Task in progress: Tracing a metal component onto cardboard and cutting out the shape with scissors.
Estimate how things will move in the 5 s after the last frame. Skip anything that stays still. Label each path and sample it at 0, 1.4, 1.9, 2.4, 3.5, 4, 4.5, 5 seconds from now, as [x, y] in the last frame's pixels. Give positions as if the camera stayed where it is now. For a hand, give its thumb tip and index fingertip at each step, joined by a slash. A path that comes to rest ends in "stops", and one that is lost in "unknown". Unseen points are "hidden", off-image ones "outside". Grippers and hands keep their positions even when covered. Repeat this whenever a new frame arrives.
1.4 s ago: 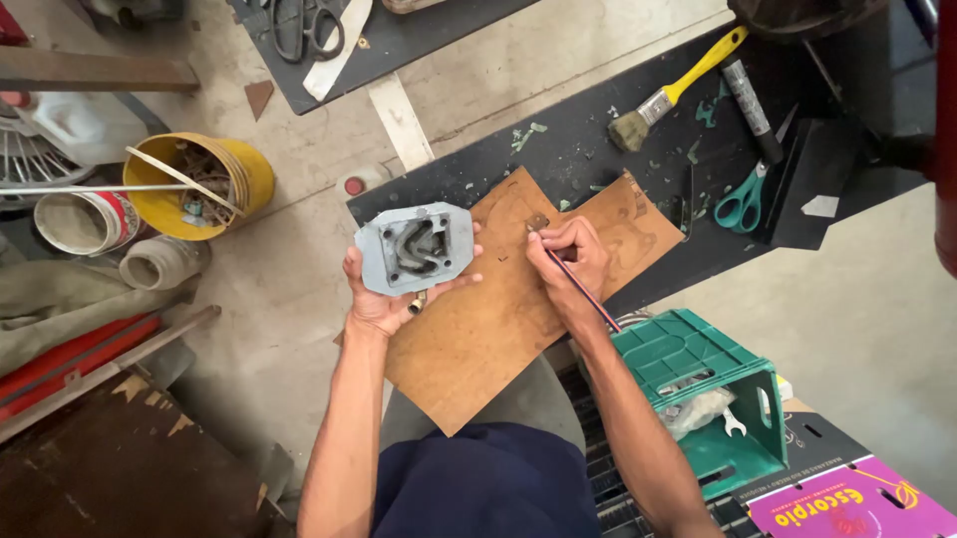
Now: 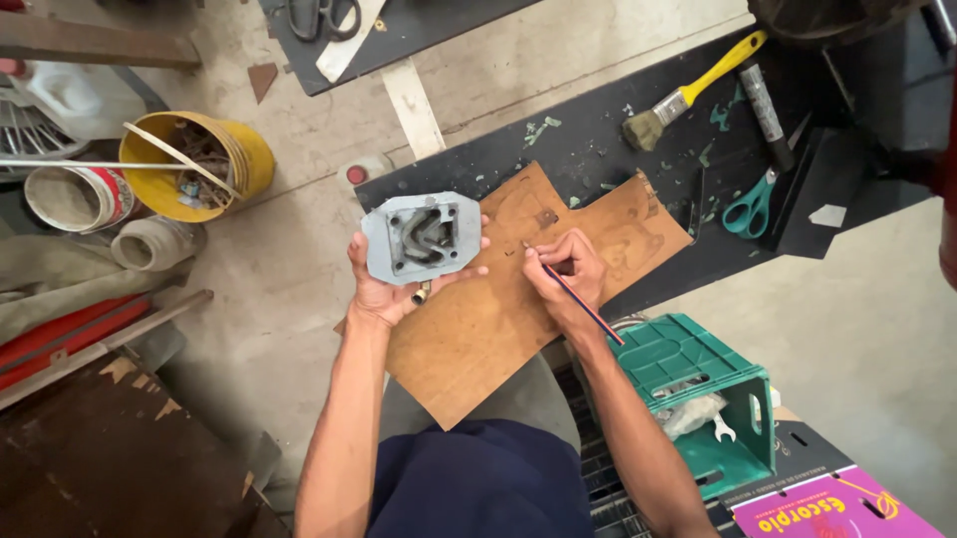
gray metal cylinder head: [422, 238] [422, 236] [421, 236] [422, 236] [421, 234] [421, 234] [417, 240] [344, 367]
red and blue pencil: [574, 294] [574, 290] [567, 291] [567, 291] [565, 290] [595, 274] [653, 250] [678, 330]
left hand: [348, 227]/[445, 195] [350, 229]/[445, 196] [350, 227]/[446, 195] [350, 228]/[447, 196] [349, 227]/[444, 196] [348, 225]/[443, 193] [340, 232]/[436, 199] [235, 401]/[361, 312]
right hand: [529, 249]/[545, 263] [527, 249]/[544, 262] [518, 250]/[535, 261] [519, 247]/[538, 260] [519, 248]/[536, 259] [543, 227]/[552, 229] [586, 226]/[630, 192] [643, 369]/[653, 355]

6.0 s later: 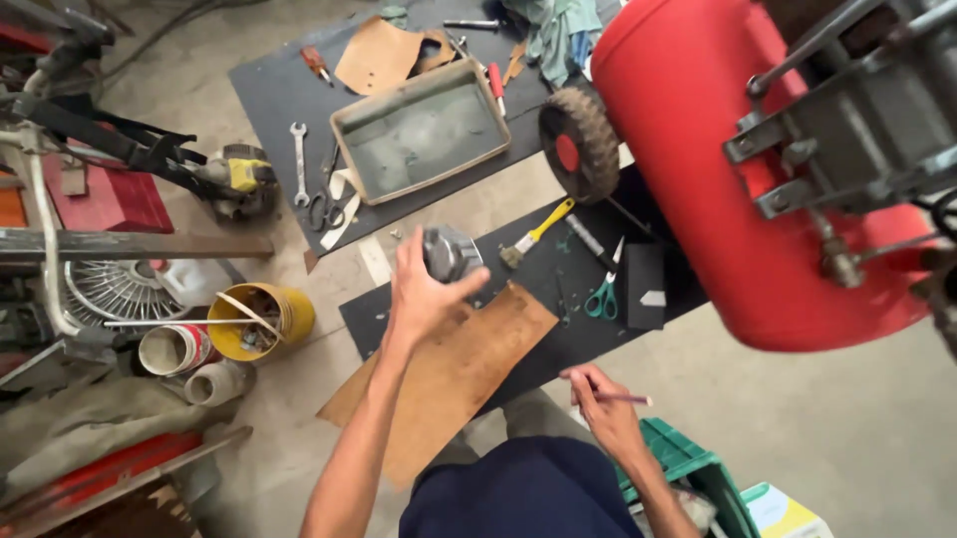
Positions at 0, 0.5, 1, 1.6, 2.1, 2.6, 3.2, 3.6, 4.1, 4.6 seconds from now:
gray metal cylinder head: [449, 256] [530, 11] [541, 56] hidden hidden hidden hidden hidden hidden hidden
brown cardboard sheet: [441, 374] [441, 374] [441, 374] [441, 382] [405, 381] [402, 381] [396, 384] stops
red and blue pencil: [610, 398] [608, 386] [607, 376] [589, 334] [537, 341] [453, 328] [448, 337] [446, 336] [448, 329] [445, 338]
left hand: [481, 276]/[417, 229] [547, 59]/outside unknown

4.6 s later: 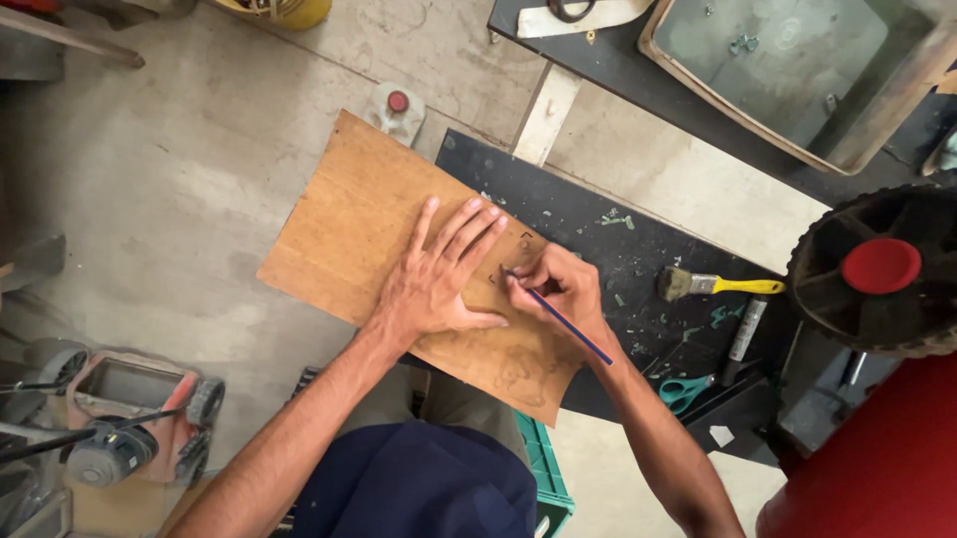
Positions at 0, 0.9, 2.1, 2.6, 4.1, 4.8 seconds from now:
brown cardboard sheet: [425, 271] [424, 270] [428, 273] [444, 315] [501, 322] [502, 323]
red and blue pencil: [559, 317] [571, 301] [673, 339] [587, 442] [538, 297] [536, 302]
left hand: [513, 325]/[507, 220] [513, 322]/[507, 220] [513, 325]/[507, 223] [473, 230]/[464, 237] [434, 252]/[491, 232] [437, 250]/[491, 232]
right hand: [505, 278]/[524, 286] [524, 258]/[540, 270] [627, 285]/[628, 302] [581, 379]/[591, 370] [515, 242]/[527, 262] [508, 246]/[521, 264]

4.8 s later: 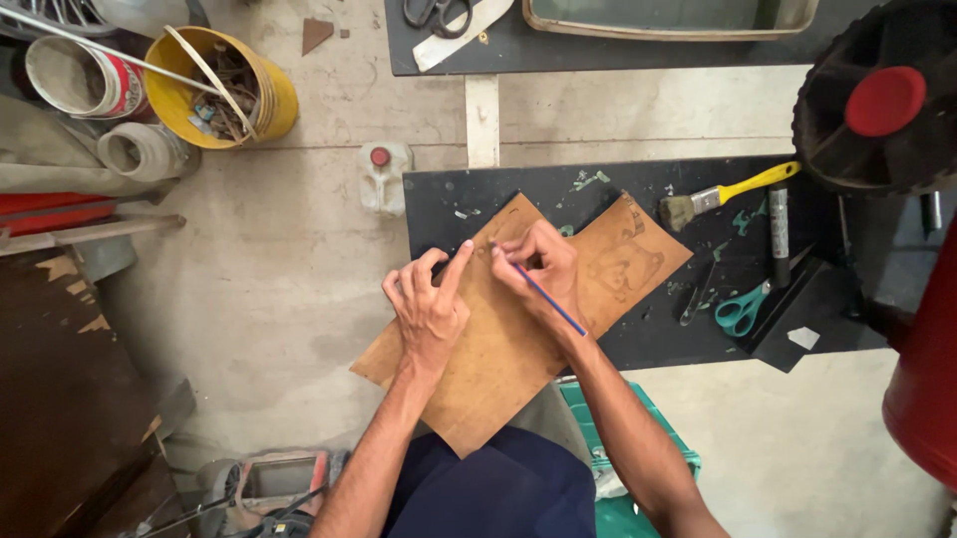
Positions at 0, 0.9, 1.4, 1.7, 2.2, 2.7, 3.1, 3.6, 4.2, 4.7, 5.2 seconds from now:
brown cardboard sheet: [514, 320] [517, 320] [520, 331] [537, 327] [570, 314] [567, 300] [566, 294] stops
red and blue pencil: [538, 288] [561, 274] [649, 409] [646, 396] [655, 322] [531, 354] [531, 347] [534, 331] [528, 344] [517, 354] [522, 354]
left hand: [436, 279]/[472, 245] [436, 283]/[473, 245] [443, 302]/[440, 288] [440, 334]/[440, 326] [518, 382]/[507, 382] [491, 344]/[448, 321] stops
right hand: [492, 251]/[510, 261] [514, 232]/[531, 246] [629, 352]/[627, 370] [612, 342]/[634, 367] [629, 274]/[630, 259] [484, 326]/[501, 325] [483, 312]/[503, 322] [487, 299]/[506, 310] [480, 312]/[500, 322] [470, 325]/[491, 334] [478, 318]/[498, 329]

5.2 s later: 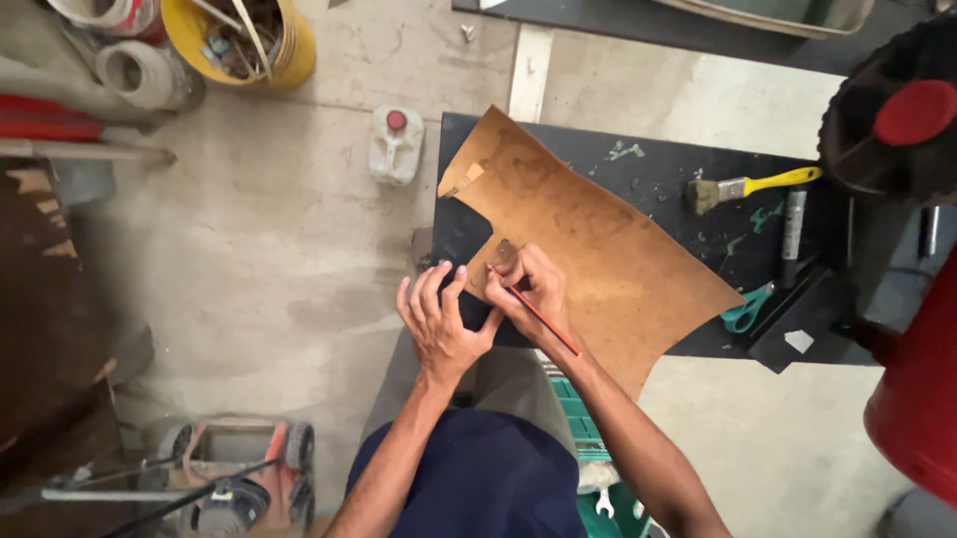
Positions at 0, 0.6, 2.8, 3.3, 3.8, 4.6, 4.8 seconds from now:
brown cardboard sheet: [588, 257] [586, 263] [534, 260] stops
red and blue pencil: [534, 309] [549, 306] [716, 228] stops
right hand: [492, 270]/[510, 284] [501, 267]/[520, 280] outside outside outside outside outside

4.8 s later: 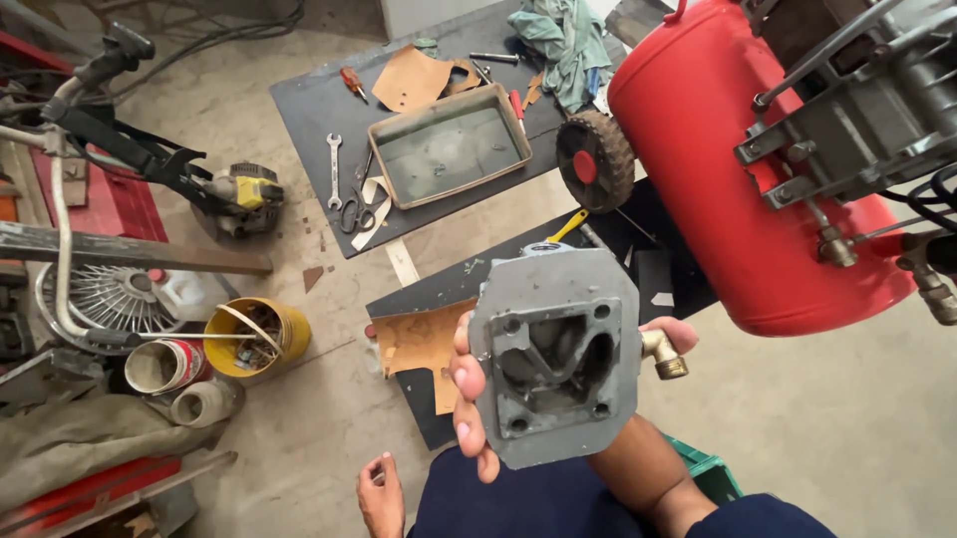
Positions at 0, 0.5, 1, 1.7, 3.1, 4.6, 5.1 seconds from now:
gray metal cylinder head: [556, 360] [551, 324] [679, 238] [636, 164] [639, 40] [550, 31] [548, 61]
left hand: [385, 457]/[384, 462] [389, 450]/[389, 455] [406, 428]/[405, 429] [426, 423]/[425, 424] [433, 417]/[439, 423] stops
right hand: [649, 336]/[550, 284] [625, 298]/[534, 265] [723, 246]/[622, 207] [714, 136]/[580, 133] [724, 11]/[589, 11] [590, 2]/[533, 22] [581, 28]/[545, 52]

